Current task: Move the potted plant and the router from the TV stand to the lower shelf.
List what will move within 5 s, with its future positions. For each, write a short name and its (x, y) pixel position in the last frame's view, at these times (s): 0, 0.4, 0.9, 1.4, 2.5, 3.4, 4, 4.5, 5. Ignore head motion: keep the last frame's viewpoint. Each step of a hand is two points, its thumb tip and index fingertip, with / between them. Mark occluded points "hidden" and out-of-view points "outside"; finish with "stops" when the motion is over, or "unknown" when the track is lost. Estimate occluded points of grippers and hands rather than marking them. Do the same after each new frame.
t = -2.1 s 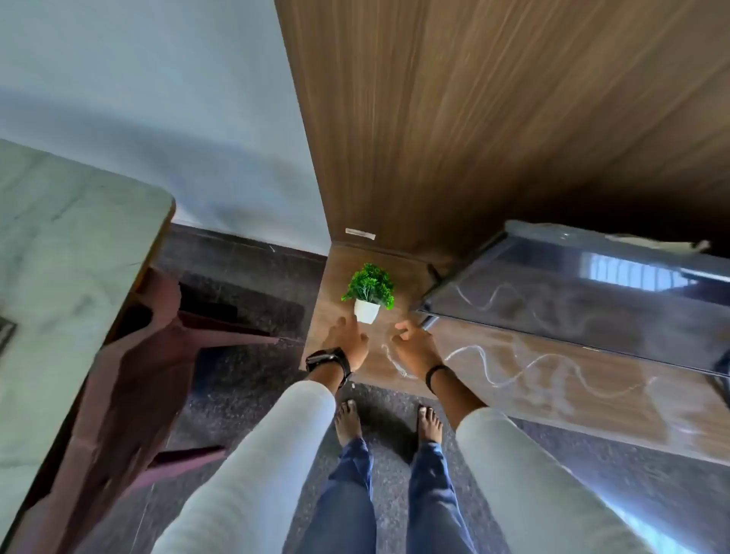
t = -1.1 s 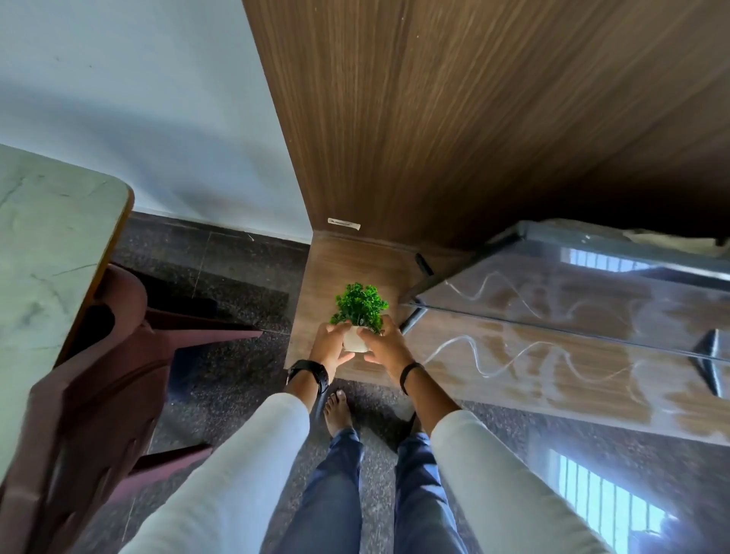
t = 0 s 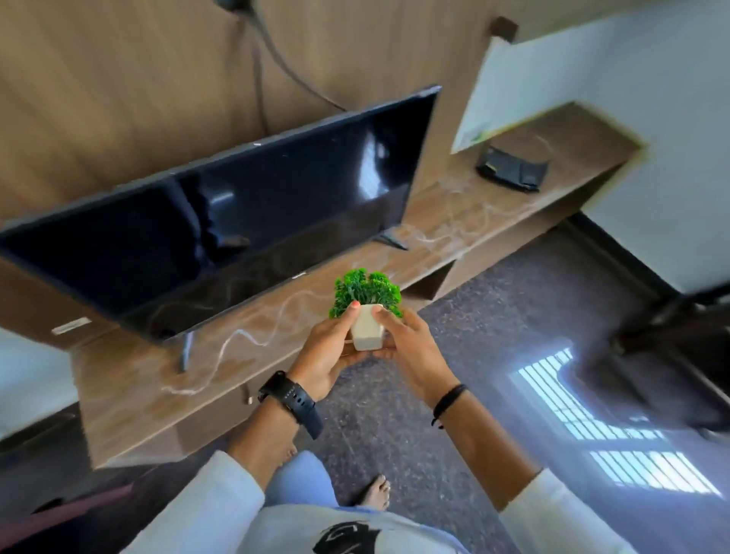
small green plant in white pot: (366, 306) (498, 263) (574, 174) (596, 143) (517, 133) (505, 131) (516, 138) (572, 145) (607, 202)
black router with antennas: (512, 170) (512, 170) (512, 170) (512, 170) (512, 170) (519, 169) (546, 163) (606, 176) (651, 224)
left hand: (357, 307)/(373, 317) (483, 266)/(498, 278) (559, 185)/(560, 198) (577, 157)/(582, 165) (508, 143)/(500, 159) (493, 147)/(494, 158) (504, 156)/(503, 167) (556, 164)/(551, 176) (586, 218)/(580, 234)
right hand: (373, 309)/(369, 313) (495, 270)/(494, 280) (575, 200)/(575, 197) (595, 165)/(594, 164) (552, 167)/(548, 174) (535, 172)/(535, 180) (562, 166)/(559, 173) (623, 185)/(613, 195) (659, 231)/(649, 247)

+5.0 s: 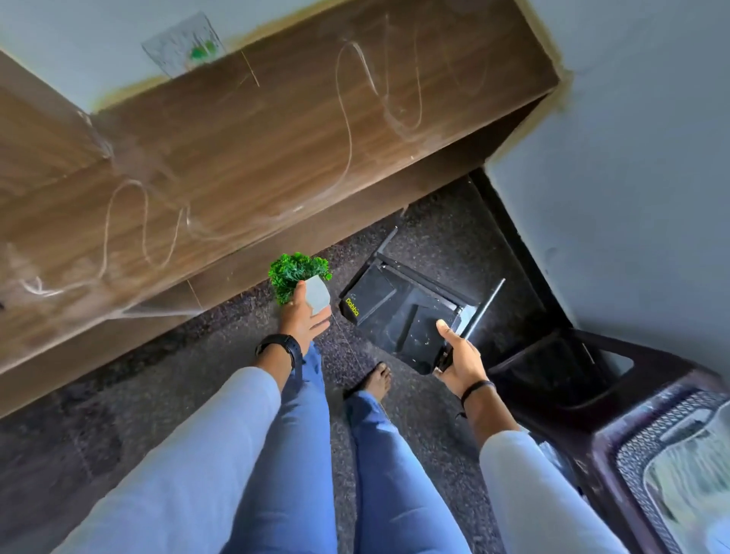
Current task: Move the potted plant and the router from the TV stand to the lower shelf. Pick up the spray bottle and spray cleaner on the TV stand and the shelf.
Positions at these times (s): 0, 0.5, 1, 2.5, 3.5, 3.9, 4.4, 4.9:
small green plant in white pot: (302, 281) (287, 281) (276, 242) (282, 224) stops
black router with antennas: (406, 316) (355, 270) (339, 232) (326, 211) stops
left hand: (306, 282)/(314, 297) (290, 283)/(293, 293) (280, 245)/(281, 249) (308, 341)/(297, 335) (482, 346)/(497, 324) outside outside outside
right hand: (430, 322)/(430, 330) (374, 277)/(374, 285) (350, 238)/(355, 246) (331, 240)/(342, 242) (537, 365)/(545, 365) outside outside outside

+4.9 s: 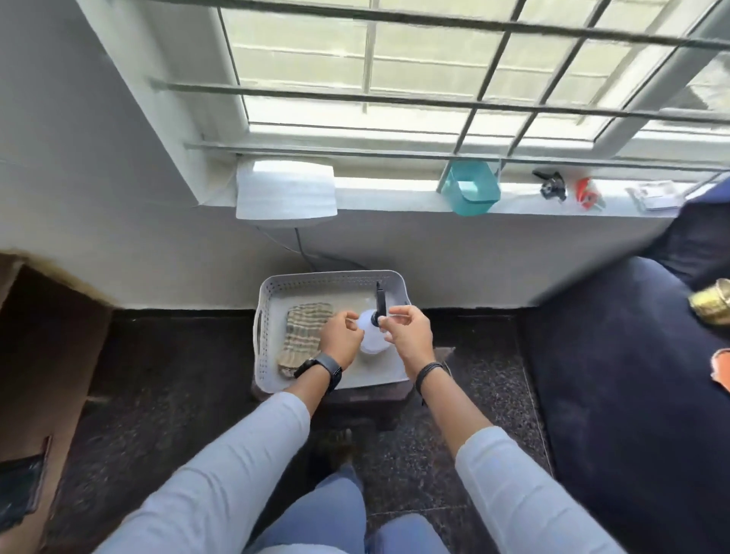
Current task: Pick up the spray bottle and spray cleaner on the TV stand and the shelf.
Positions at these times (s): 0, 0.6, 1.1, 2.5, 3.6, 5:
white spray bottle with black trigger: (374, 329) (375, 332) (365, 307) outside hidden hidden
left hand: (359, 332)/(357, 320) (379, 330)/(380, 318) (375, 302)/(366, 298) outside unknown
right hand: (379, 320)/(387, 312) (374, 306)/(379, 296) (366, 277)/(364, 268) unknown

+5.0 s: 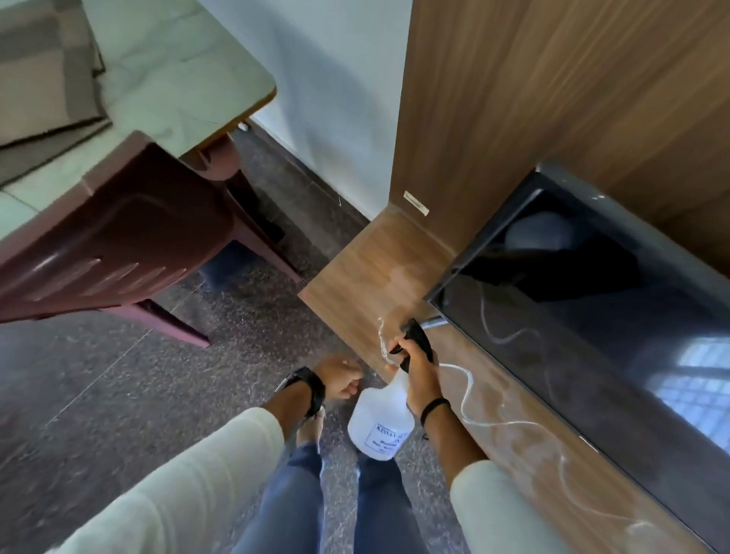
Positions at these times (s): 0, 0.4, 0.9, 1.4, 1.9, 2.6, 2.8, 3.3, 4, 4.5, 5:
white spray bottle with black trigger: (386, 411) (356, 394) (334, 398) (350, 388) (340, 443) (404, 473) (411, 481) (405, 516) (456, 541) outside outside
left hand: (360, 372)/(361, 374) (334, 319)/(324, 291) (337, 318)/(325, 284) (364, 337)/(361, 295) (377, 363)/(384, 326) (429, 413)/(453, 376) (443, 420)/(470, 384) (469, 460)/(499, 425) (503, 491)/(537, 460) (517, 504)/(570, 468) (566, 552)/(615, 523)
right hand: (393, 343)/(396, 339) (367, 330)/(364, 330) (364, 353)/(370, 329) (388, 358)/(393, 339) (381, 415)/(385, 402) (457, 452)/(456, 441) (466, 462)/(464, 455) (470, 509)/(464, 503) (525, 548)/(525, 539) outside outside

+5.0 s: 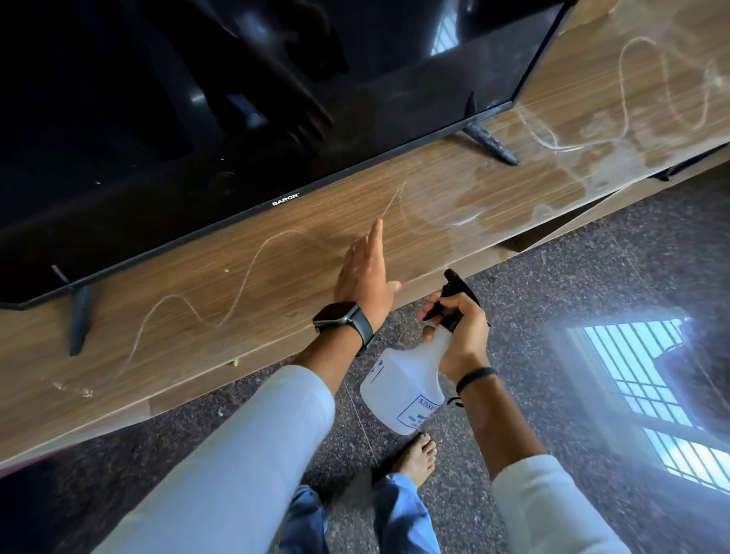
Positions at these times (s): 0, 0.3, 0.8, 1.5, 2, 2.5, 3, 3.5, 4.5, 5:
white spray bottle with black trigger: (408, 380) (443, 353) (465, 328) (471, 323) (481, 324) (539, 308) (568, 282) (596, 265) (572, 245) (580, 238)
left hand: (395, 282)/(375, 216) (428, 265)/(416, 192) (424, 265)/(413, 188) (425, 269)/(406, 193) (420, 261)/(416, 187) (516, 227)/(508, 158) (517, 225)/(507, 152) (508, 227)/(501, 154) stops
right hand: (439, 303)/(431, 296) (476, 283)/(469, 274) (484, 255)/(470, 243) (477, 273)/(465, 268) (498, 279)/(484, 270) (552, 262)/(539, 259) (587, 232)/(567, 223) (596, 210)/(579, 206) (575, 172)/(556, 146) (583, 171)/(581, 160)

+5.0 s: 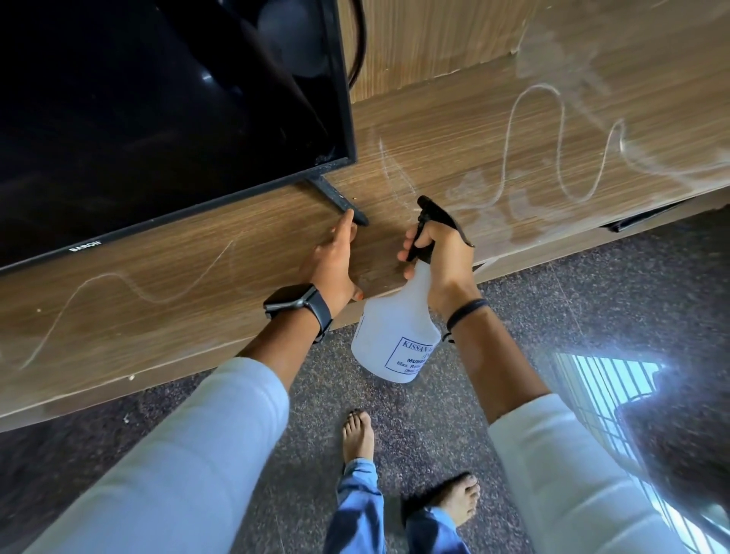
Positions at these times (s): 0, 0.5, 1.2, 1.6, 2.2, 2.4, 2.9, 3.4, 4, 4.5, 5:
white spray bottle with black trigger: (399, 324) (448, 375) (492, 363) (496, 326) (525, 346) (553, 343) (564, 323) (599, 304) (662, 239) (662, 226) (658, 237)
left hand: (358, 297)/(345, 209) (398, 273)/(360, 206) (455, 262)/(430, 188) (452, 262)/(422, 190) (517, 239)/(503, 163) (517, 237)/(504, 161) (519, 238)/(501, 166) (519, 239)/(501, 165) (546, 199)/(531, 124) (562, 193)/(546, 101) (562, 191)/(546, 102)
right hand: (417, 247)/(408, 236) (468, 301)/(453, 278) (517, 294)/(500, 272) (510, 242)/(496, 234) (562, 283)/(558, 267) (574, 274)/(560, 258) (560, 275)/(551, 267) (575, 273)/(571, 263) (641, 193)/(633, 182) (634, 161)/(642, 164) (650, 156)/(642, 172)

